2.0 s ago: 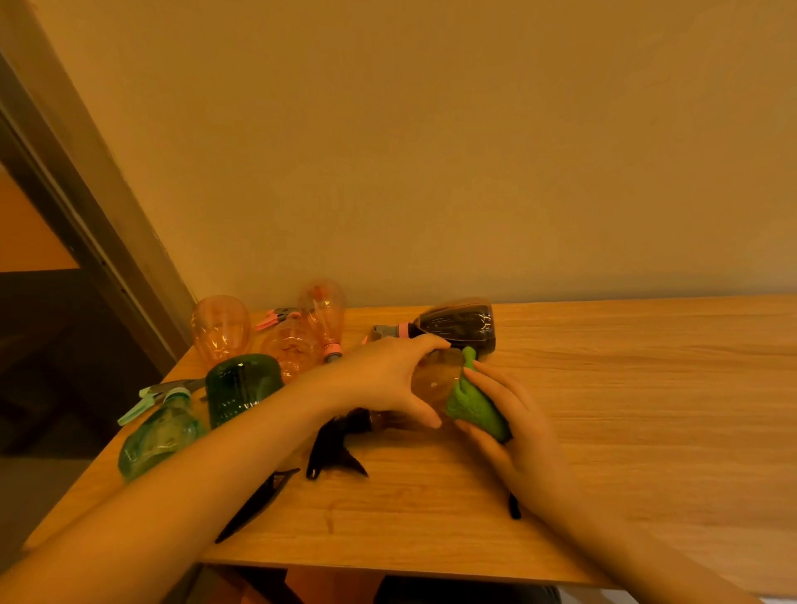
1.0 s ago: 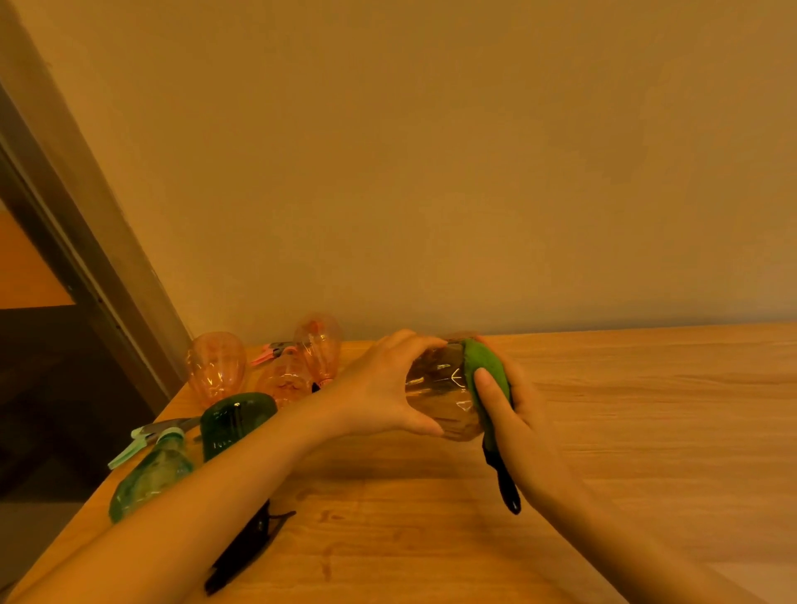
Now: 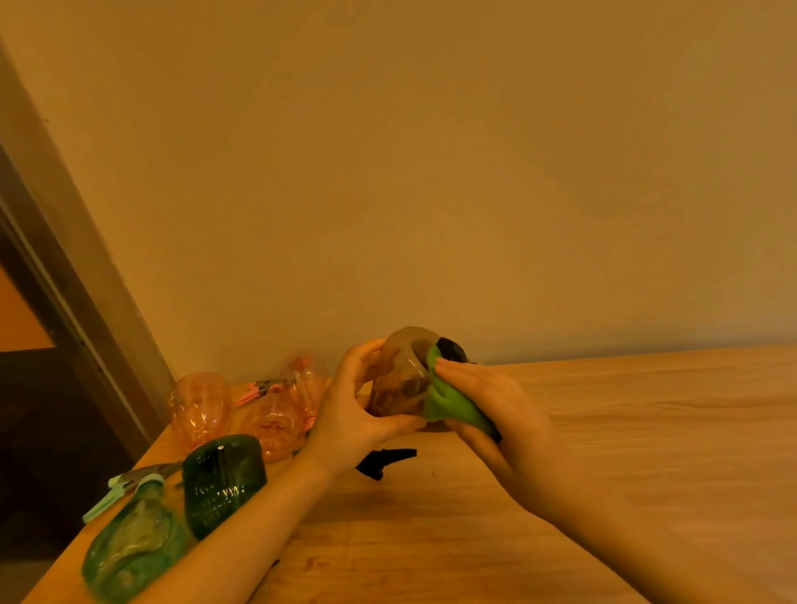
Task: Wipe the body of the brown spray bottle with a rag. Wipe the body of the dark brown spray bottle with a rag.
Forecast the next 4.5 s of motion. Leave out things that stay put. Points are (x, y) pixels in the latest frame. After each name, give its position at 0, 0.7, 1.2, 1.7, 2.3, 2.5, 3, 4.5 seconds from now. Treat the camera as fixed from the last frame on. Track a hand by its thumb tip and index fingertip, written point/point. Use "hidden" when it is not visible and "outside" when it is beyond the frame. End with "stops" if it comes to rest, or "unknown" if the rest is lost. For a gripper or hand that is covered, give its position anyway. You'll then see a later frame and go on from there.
translucent brown spray bottle with black trigger: (402, 376) (419, 387) (462, 377) (526, 373) (535, 381) (540, 382) (541, 358) (541, 358)
dark brown spray bottle with pink and grey trigger: (440, 403) (440, 403) (440, 403) (440, 403) (440, 403) (440, 403) (440, 403) (425, 395)
green rag with black trim: (453, 399) (494, 420) (588, 441) (609, 447) (608, 443) (622, 439) stops
left hand: (434, 421)/(396, 344) (437, 426)/(422, 342) (464, 398)/(481, 339) (519, 394)/(548, 362) (533, 384)/(557, 373) (547, 381)/(580, 367) (547, 342)/(540, 275) (434, 434)/(423, 368)
right hand: (447, 416)/(436, 360) (479, 428)/(470, 386) (574, 451)/(570, 406) (596, 461)/(596, 420) (596, 456)/(596, 418) (609, 452)/(609, 413) stops

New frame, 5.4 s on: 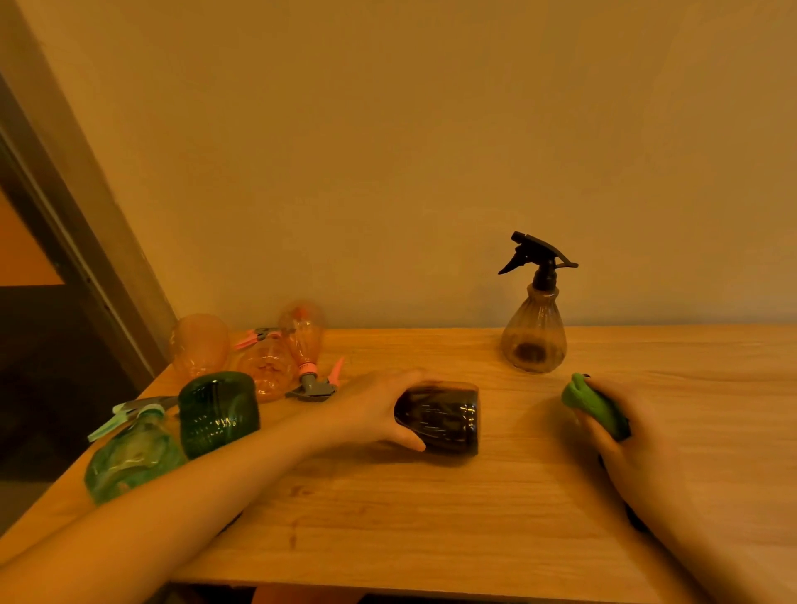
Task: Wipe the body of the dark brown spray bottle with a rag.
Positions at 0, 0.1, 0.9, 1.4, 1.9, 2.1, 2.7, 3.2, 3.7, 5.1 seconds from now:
dark brown spray bottle with pink and grey trigger: (432, 417) (429, 423) (436, 427) (433, 438) (429, 419) (392, 412) (384, 410) (381, 403) stops
green rag with black trim: (594, 406) (572, 410) (534, 403) (531, 404) (532, 406) (531, 410) (523, 415) (531, 408) (450, 400) (434, 456)
left hand: (427, 445)/(446, 376) (425, 451)/(447, 378) (470, 443)/(454, 384) (417, 455)/(450, 406) (445, 439)/(418, 393) (404, 419)/(376, 384) (377, 436)/(377, 369) (377, 432)/(384, 371) (372, 429)/(383, 373) (371, 425)/(380, 369)
right hand: (580, 422)/(581, 382) (557, 425)/(558, 389) (519, 404)/(523, 378) (516, 406)/(519, 379) (516, 411)/(519, 382) (515, 419)/(519, 389) (511, 423)/(512, 395) (515, 408)/(518, 384) (444, 407)/(436, 376) (439, 497)/(420, 459)

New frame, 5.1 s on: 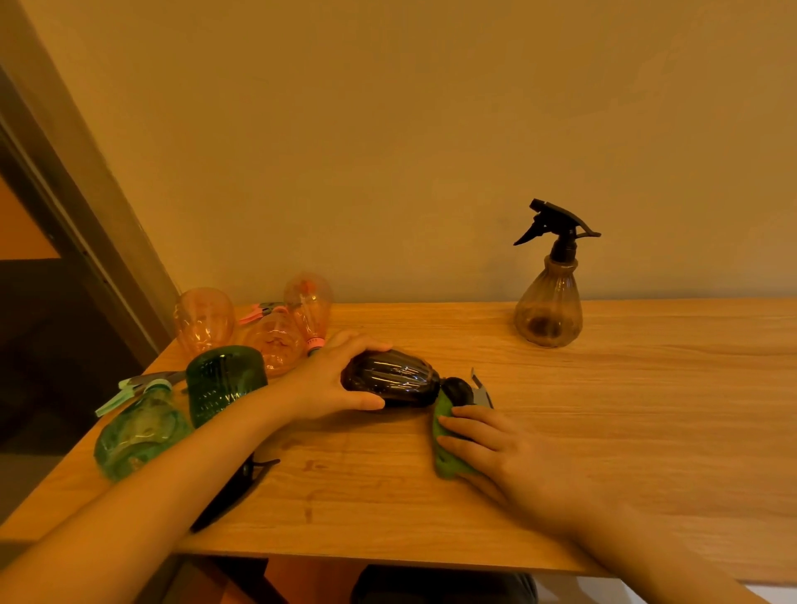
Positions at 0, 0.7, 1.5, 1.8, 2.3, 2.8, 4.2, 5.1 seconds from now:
dark brown spray bottle with pink and grey trigger: (397, 379) (397, 377) (394, 376) (399, 377) (398, 373) (394, 372) (388, 365) (393, 364)
green rag with black trim: (450, 431) (483, 404) (444, 379) (448, 414) (453, 390) (530, 393) (546, 391) (466, 339)
left hand: (384, 399)/(393, 343) (387, 398)/(394, 342) (388, 397)/(392, 341) (388, 397)/(392, 342) (391, 389)/(396, 338) (386, 387)/(385, 334) (366, 367)/(377, 328) (375, 375)/(396, 330)
right hand: (456, 471)/(435, 433) (478, 424)/(470, 385) (438, 398)/(438, 363) (446, 438)/(440, 415) (450, 420)/(442, 393) (533, 373)/(517, 367) (550, 366)/(534, 360) (460, 351)/(459, 318)

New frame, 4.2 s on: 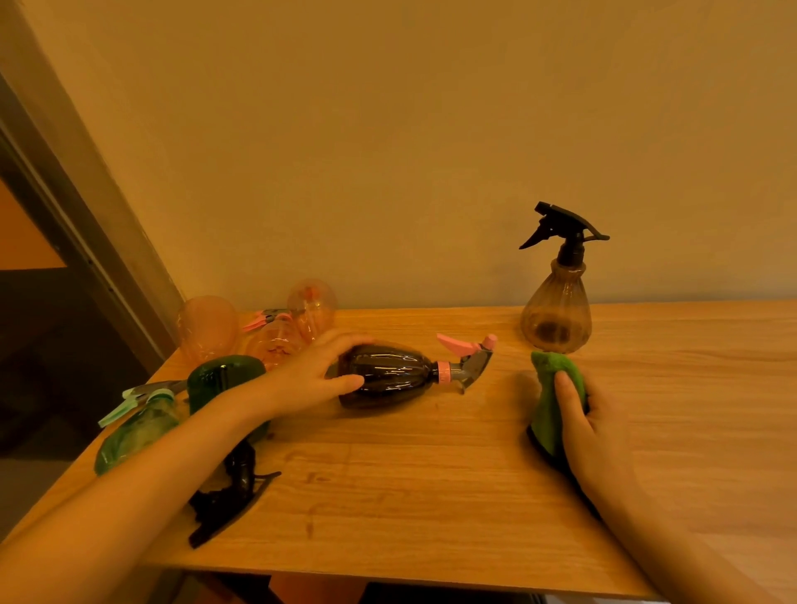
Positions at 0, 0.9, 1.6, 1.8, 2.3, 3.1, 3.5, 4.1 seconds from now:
green rag with black trim: (554, 401) (470, 348) (487, 374) (502, 375) (477, 363) (445, 375) (470, 385) (488, 413)
left hand: (368, 377)/(380, 337) (378, 385)/(399, 338) stops
right hand: (558, 375)/(541, 370) (464, 360)/(463, 326) (486, 395)/(476, 368) (504, 400)/(492, 372) (482, 393)/(471, 353) (439, 398)/(437, 363) (474, 416)/(460, 385) (493, 434)/(474, 410)

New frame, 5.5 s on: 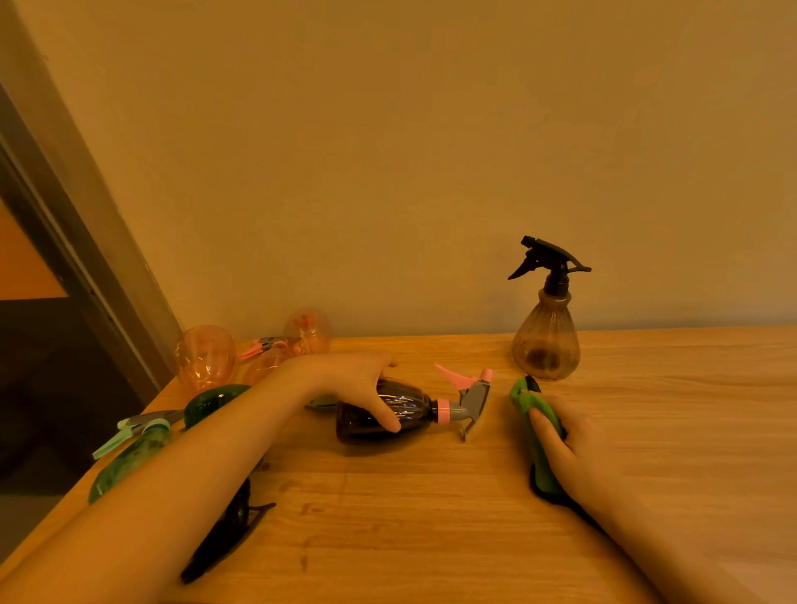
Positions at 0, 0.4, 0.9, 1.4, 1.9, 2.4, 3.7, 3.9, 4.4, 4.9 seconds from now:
dark brown spray bottle with pink and grey trigger: (392, 410) (404, 389) (401, 383) (402, 385) (401, 386) (388, 385) (412, 399) (408, 402) (422, 407) (419, 410)
green rag with black trim: (537, 428) (549, 428) (544, 427) (537, 428) (529, 428) (525, 429) (520, 428) (515, 429) (447, 383) (440, 396)
left hand: (400, 425)/(401, 369) (416, 405)/(404, 364) (422, 398)/(389, 362) (351, 333)/(344, 289) (386, 319)/(404, 292) (365, 324)/(386, 316) (368, 380)/(369, 357) (361, 383)/(364, 362) (383, 390)/(382, 369) (381, 395)/(375, 369)
right hand: (527, 406)/(514, 399) (547, 402)/(537, 422) (541, 405)/(533, 423) (528, 412)/(516, 399) (522, 424)/(508, 394) (517, 426)/(505, 395) (507, 440)/(497, 432) (507, 447)/(493, 426) (425, 378)/(423, 342) (422, 386)/(417, 360)

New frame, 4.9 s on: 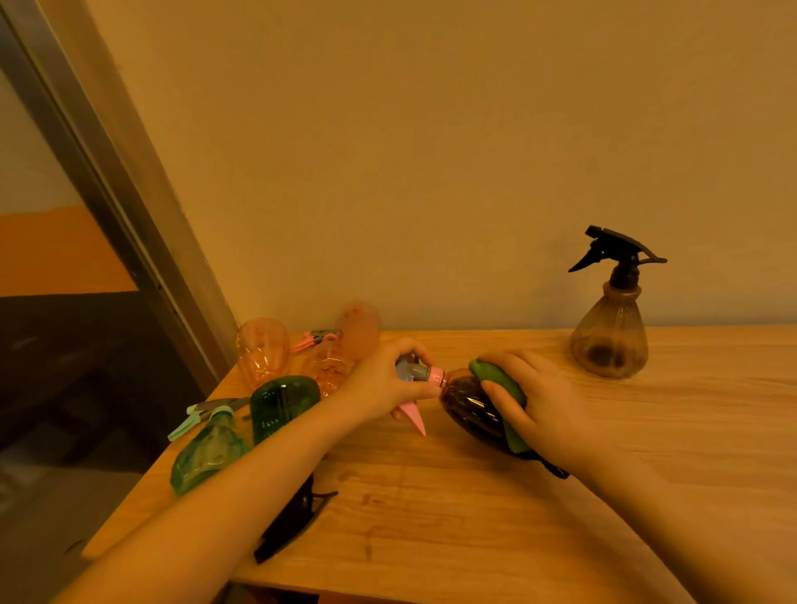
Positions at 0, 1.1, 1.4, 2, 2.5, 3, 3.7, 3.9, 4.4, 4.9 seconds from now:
dark brown spray bottle with pink and grey trigger: (478, 406) (501, 413) (497, 415) (498, 422) (496, 413) (486, 415) (490, 426) (481, 425) (492, 427) (485, 428)
green rag with black trim: (502, 392) (552, 419) (545, 419) (519, 403) (515, 399) (516, 407) (503, 400) (499, 404) (544, 420) (501, 402)
left hand: (440, 389)/(433, 363) (457, 392)/(462, 355) (461, 393)/(466, 334) (473, 395)/(456, 356) (466, 399)/(454, 369) (454, 400)/(454, 366) (459, 403)/(464, 378) (451, 402)/(458, 379) (449, 402)/(457, 379) (456, 402)/(465, 375)
right hand: (484, 381)/(477, 355) (541, 374)/(522, 377) (533, 373)/(519, 371) (506, 366)/(489, 364) (502, 365)/(489, 353) (506, 388)/(497, 365) (487, 377)/(474, 360) (488, 388)/(474, 368) (533, 398)/(517, 381) (489, 381)/(478, 365)

